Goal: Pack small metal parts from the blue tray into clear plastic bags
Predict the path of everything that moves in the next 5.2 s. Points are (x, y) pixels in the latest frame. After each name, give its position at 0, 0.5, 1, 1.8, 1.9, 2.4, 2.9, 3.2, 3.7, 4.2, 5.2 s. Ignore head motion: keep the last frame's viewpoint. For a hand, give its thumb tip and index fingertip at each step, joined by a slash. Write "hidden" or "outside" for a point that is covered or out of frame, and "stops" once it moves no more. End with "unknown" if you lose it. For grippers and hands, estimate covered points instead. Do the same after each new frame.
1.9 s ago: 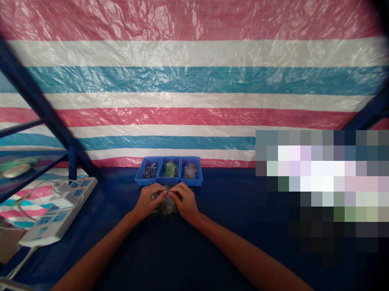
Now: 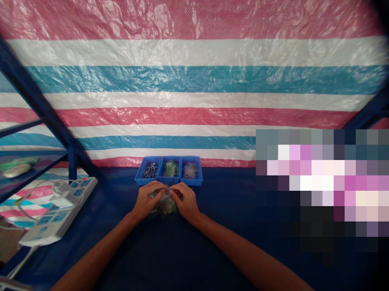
left hand: (165, 191)/(168, 192) (166, 190)/(168, 190) (164, 188)/(164, 184) (166, 189)/(165, 183) (165, 188)/(164, 182) (168, 192)/(169, 190) (166, 189)/(168, 189) (160, 189)/(168, 188) (165, 190)/(166, 191) stops
right hand: (172, 192)/(169, 192) (173, 192)/(171, 192) (175, 192)/(169, 188) (176, 191)/(171, 190) (176, 191)/(169, 191) (175, 190)/(171, 191) (177, 191)/(170, 191) (176, 190)/(173, 190) (175, 191)/(174, 185) (175, 190)/(172, 193) (175, 191)/(172, 191)

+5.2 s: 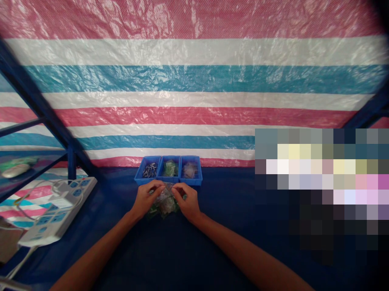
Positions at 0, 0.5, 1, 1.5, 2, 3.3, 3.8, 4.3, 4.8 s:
small clear plastic bag: (168, 188) (168, 189) (177, 173) (190, 169) hidden hidden hidden hidden hidden
left hand: (164, 188)/(164, 189) (163, 188)/(166, 186) (157, 184)/(160, 177) (161, 187)/(164, 185) (163, 190)/(167, 188) (167, 192)/(168, 192) (165, 190)/(166, 186) (166, 190)/(167, 191) (165, 190)/(165, 194)
right hand: (174, 191)/(172, 191) (172, 191)/(169, 193) (179, 175)/(180, 177) (179, 187)/(178, 187) (177, 192)/(179, 194) (177, 189)/(175, 192) (175, 191)/(173, 194) (176, 190)/(174, 193) (173, 193)/(170, 194)

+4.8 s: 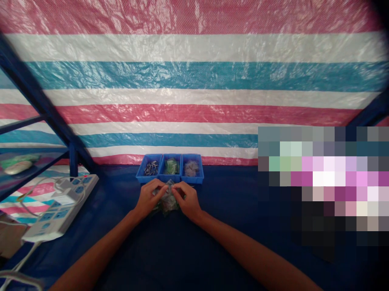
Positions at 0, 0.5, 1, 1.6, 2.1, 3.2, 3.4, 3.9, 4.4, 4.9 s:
left hand: (167, 188)/(166, 191) (164, 182)/(162, 175) (164, 187)/(170, 185) (168, 188)/(169, 187) (169, 190)/(168, 179) (169, 189)/(172, 185) (169, 188)/(170, 186) (169, 189)/(169, 191) (168, 186)/(166, 179) (165, 185)/(169, 182)
right hand: (174, 190)/(172, 191) (176, 190)/(170, 183) (174, 189)/(171, 187) (174, 189)/(172, 191) (176, 187)/(175, 191) (178, 188)/(174, 187) (177, 188)/(173, 188) (177, 189)/(175, 195) (179, 187)/(174, 182) (178, 187)/(176, 189)

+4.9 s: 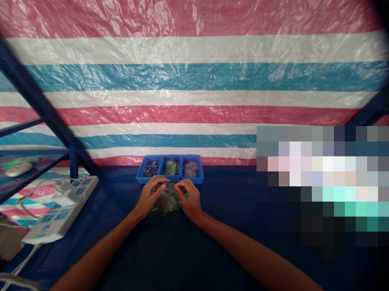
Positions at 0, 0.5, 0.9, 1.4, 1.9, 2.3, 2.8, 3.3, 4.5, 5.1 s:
small clear plastic bag: (170, 187) (178, 171) (189, 169) (191, 169) hidden hidden hidden hidden hidden hidden
left hand: (165, 186)/(168, 183) (159, 182)/(160, 176) (160, 183)/(162, 181) (162, 184)/(165, 185) (163, 185)/(166, 186) (162, 185)/(166, 182) (163, 187)/(169, 185) (164, 186)/(167, 184) (166, 187)/(166, 189) (168, 189)/(168, 190)
right hand: (177, 188)/(175, 190) (184, 175)/(183, 177) (192, 170)/(191, 166) (178, 193)/(182, 193) (180, 193)/(182, 194) (180, 188)/(182, 190) (175, 194)/(176, 195) (173, 190)/(174, 193) (177, 187)/(175, 186) (178, 186)/(175, 188)

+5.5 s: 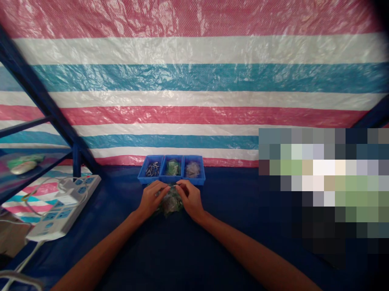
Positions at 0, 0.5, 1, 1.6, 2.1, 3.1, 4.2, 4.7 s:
left hand: (169, 189)/(170, 191) (169, 189)/(169, 190) (165, 186)/(170, 184) (168, 187)/(170, 179) (167, 186)/(171, 184) (168, 187)/(168, 182) (168, 187)/(169, 184) (168, 187)/(168, 187)

